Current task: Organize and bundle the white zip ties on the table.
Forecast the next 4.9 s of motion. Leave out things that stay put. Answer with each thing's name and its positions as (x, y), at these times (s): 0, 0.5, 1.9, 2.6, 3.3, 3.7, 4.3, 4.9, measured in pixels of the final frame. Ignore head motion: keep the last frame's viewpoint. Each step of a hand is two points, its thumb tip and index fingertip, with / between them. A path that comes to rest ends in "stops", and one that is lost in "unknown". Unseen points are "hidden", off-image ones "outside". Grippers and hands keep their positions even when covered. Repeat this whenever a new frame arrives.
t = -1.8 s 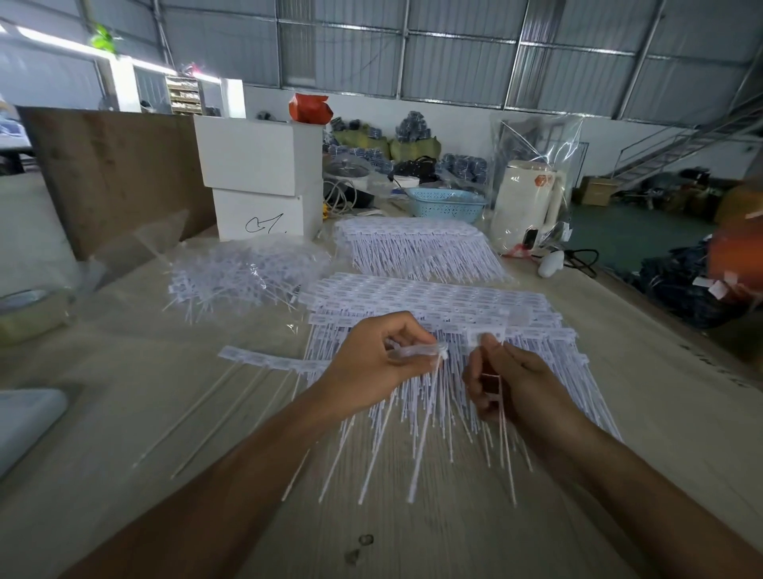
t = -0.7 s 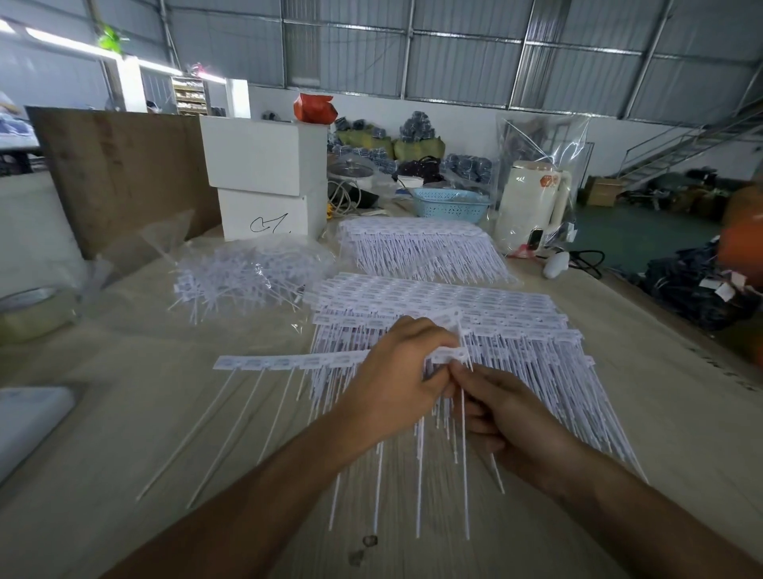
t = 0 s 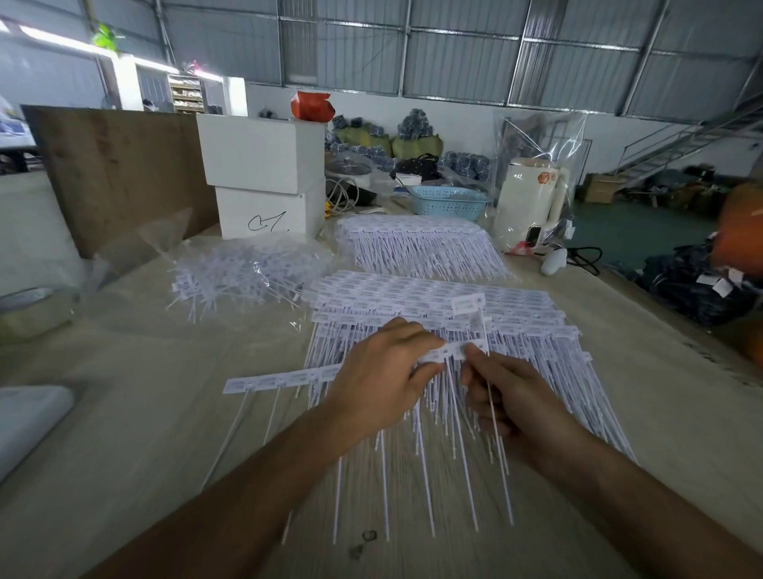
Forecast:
strip of white zip ties: (358, 375) (365, 389) (348, 359) (343, 365) (362, 390) (364, 383) (357, 382) (349, 368)
bundle of loose white zip ties: (484, 361) (489, 358) (488, 350) (509, 341) (495, 336) (492, 342) (478, 353) (467, 377)
left hand: (439, 362)/(441, 340) (444, 364)/(452, 354) (439, 351)/(451, 336) (432, 359)/(443, 335) (443, 343)/(463, 324) (436, 328)/(457, 304) (428, 330)/(441, 298) (440, 348)/(453, 306)
right hand: (466, 345)/(464, 382) (472, 349)/(469, 390) (477, 337)/(465, 375) (502, 325)/(475, 349) (488, 331)/(468, 361) (490, 331)/(456, 356) (477, 344)/(448, 365) (453, 352)/(437, 392)

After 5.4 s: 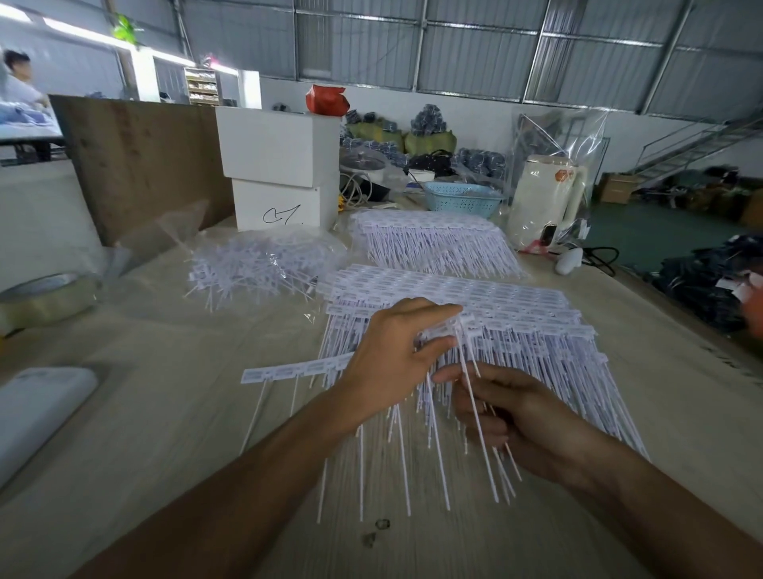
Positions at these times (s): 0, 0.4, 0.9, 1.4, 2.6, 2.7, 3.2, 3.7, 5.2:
strip of white zip ties: (364, 370) (371, 361) (387, 355) (401, 372) (385, 355) (392, 354) (413, 360) (416, 370) (402, 365)
bundle of loose white zip ties: (477, 376) (489, 378) (508, 373) (510, 369) (501, 364) (505, 364) (513, 366) (509, 363) (501, 361)
left hand: (449, 337)/(456, 300) (460, 343)/(475, 311) (447, 349)/(465, 300) (448, 342)/(455, 349) (464, 357)/(474, 299) (470, 360)/(479, 312) (453, 346)/(462, 317) (449, 335)/(463, 329) (467, 358)/(456, 335)
right hand: (460, 381)/(434, 383) (479, 334)/(459, 377) (492, 337)/(485, 372) (489, 340)/(490, 385) (480, 332)/(494, 374) (477, 337)/(496, 374) (494, 329)/(504, 368) (486, 340)/(483, 371) (480, 339)/(485, 370)

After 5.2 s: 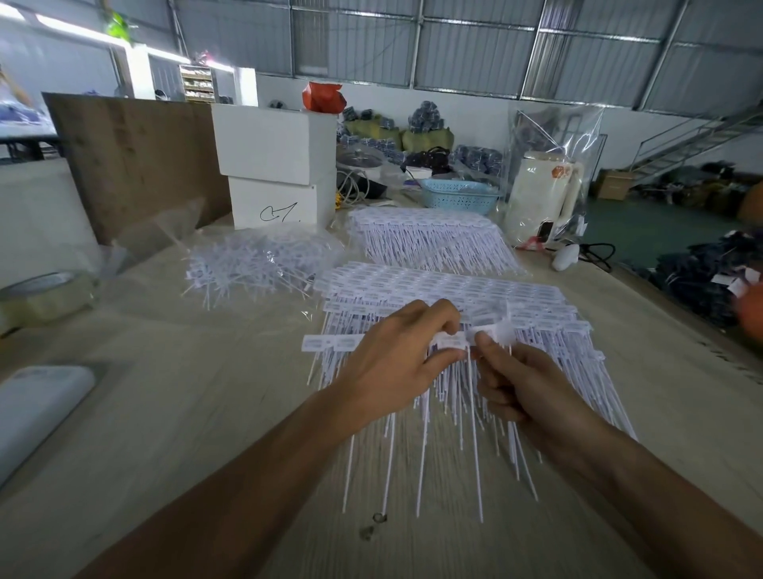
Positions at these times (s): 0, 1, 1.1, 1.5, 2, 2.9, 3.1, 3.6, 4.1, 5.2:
strip of white zip ties: (399, 361) (426, 364) (427, 365) (422, 364) (426, 353) (418, 355) (409, 356) (423, 356) (438, 365) (444, 355)
bundle of loose white zip ties: (497, 356) (510, 352) (512, 350) (510, 342) (502, 350) (505, 348) (497, 350) (512, 346) (516, 348) (519, 348)
left hand: (464, 353)/(453, 330) (440, 336)/(446, 324) (437, 336)/(445, 329) (443, 335)/(448, 348) (453, 335)/(454, 318) (453, 337)/(445, 322) (442, 323)/(441, 322) (453, 338)/(450, 321) (455, 343)/(469, 318) (445, 335)/(462, 334)
right hand: (477, 334)/(482, 365) (482, 338)/(490, 369) (481, 344)/(506, 373) (479, 350)/(479, 351) (479, 340)/(503, 362) (481, 342)/(499, 378) (475, 353)/(495, 389) (493, 335)/(477, 355) (493, 327)/(509, 374) (486, 338)/(477, 367)

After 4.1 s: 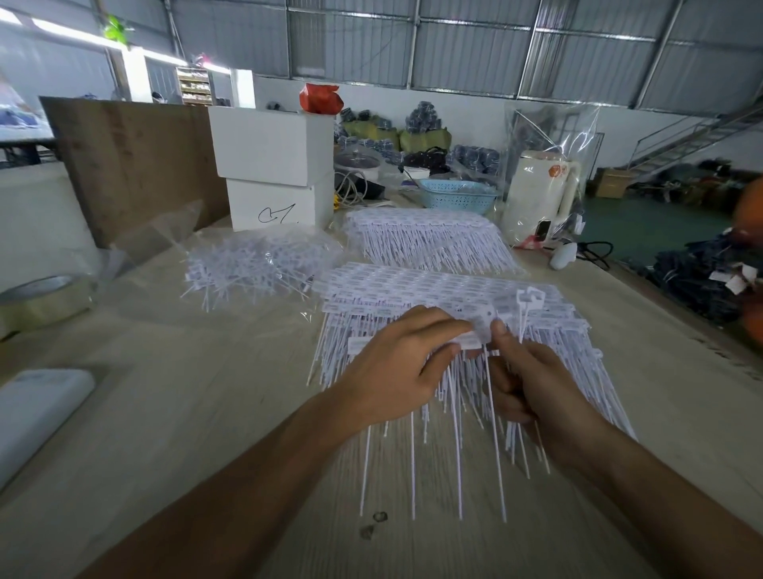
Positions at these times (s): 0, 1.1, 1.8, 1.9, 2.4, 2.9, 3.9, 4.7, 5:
strip of white zip ties: (435, 364) (441, 355) (427, 363) (429, 363) (436, 364) (446, 370) (439, 355) (428, 348) (431, 349)
left hand: (452, 342)/(466, 317) (442, 335)/(459, 333) (445, 343)/(453, 318) (449, 343)/(457, 318) (457, 355)/(453, 329) (466, 352)/(472, 331) (441, 340)/(447, 337) (447, 330)/(450, 319) (434, 333)/(450, 324)
right hand: (489, 326)/(505, 372) (482, 337)/(474, 366) (493, 325)/(496, 370) (492, 324)/(492, 368) (472, 338)/(466, 365) (476, 338)/(498, 367) (476, 344)/(476, 374) (479, 336)/(472, 375) (480, 336)/(502, 378)

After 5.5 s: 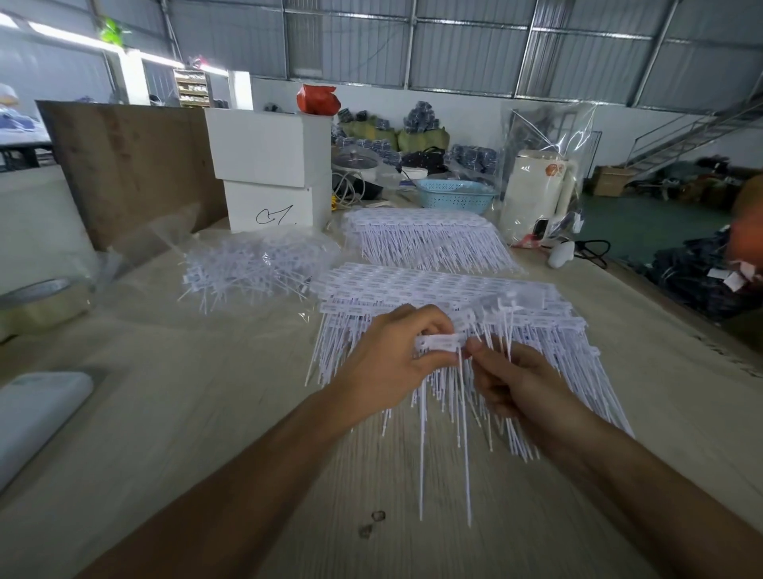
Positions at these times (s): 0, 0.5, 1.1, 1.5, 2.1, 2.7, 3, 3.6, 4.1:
strip of white zip ties: (441, 358) (459, 354) (456, 339) (454, 336) (439, 327) (465, 335) (450, 326) hidden hidden
bundle of loose white zip ties: (500, 341) (510, 343) (511, 341) (512, 341) (506, 343) (504, 349) (496, 351) (486, 353) (466, 358)
left hand: (456, 358)/(450, 332) (443, 342)/(451, 317) (435, 326)/(447, 321) (432, 326)/(445, 342) (438, 325)/(447, 326) (466, 342)/(472, 321) (455, 330)/(459, 310) (450, 314)/(448, 293) (494, 338)/(467, 291)
right hand: (468, 337)/(474, 368) (479, 333)/(476, 355) (481, 335)/(473, 359) (485, 334)/(476, 359) (481, 335)/(484, 365) (478, 333)/(468, 359) (469, 338)/(456, 362) (467, 341)/(460, 369) (435, 372)/(435, 385)

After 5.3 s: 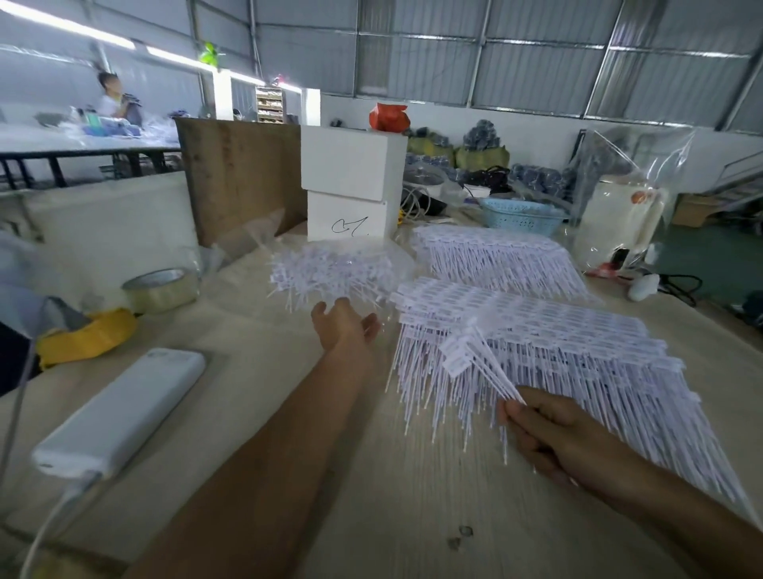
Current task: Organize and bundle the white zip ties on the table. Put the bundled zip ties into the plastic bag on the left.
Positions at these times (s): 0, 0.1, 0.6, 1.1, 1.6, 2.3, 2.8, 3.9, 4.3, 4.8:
bundle of loose white zip ties: (486, 370) (474, 365) (357, 334) (348, 266) hidden hidden hidden hidden hidden hidden
clear plastic bag of zip ties: (324, 277) (323, 276) (328, 261) (307, 260) (320, 271) (336, 277) stops
strip of white zip ties: hidden hidden hidden hidden hidden (519, 349) (542, 353) (467, 367) (460, 379) (463, 384)
left hand: (346, 305)/(337, 302) (348, 306)/(349, 303) (330, 215)/(338, 214) (329, 232)/(329, 211) (314, 241)/(317, 245) (418, 328)/(426, 318) (426, 323)/(439, 309) (558, 361)/(557, 327) (549, 372)/(558, 359) (558, 372)/(564, 363)
right hand: (507, 397)/(499, 427) (497, 400)/(487, 426) (365, 361)/(354, 370) (347, 245)/(346, 253) (327, 345)/(321, 320) (641, 381)/(628, 366) (688, 364)/(673, 339) (608, 367)/(597, 358) (596, 368)/(596, 382) (602, 367)/(593, 358)

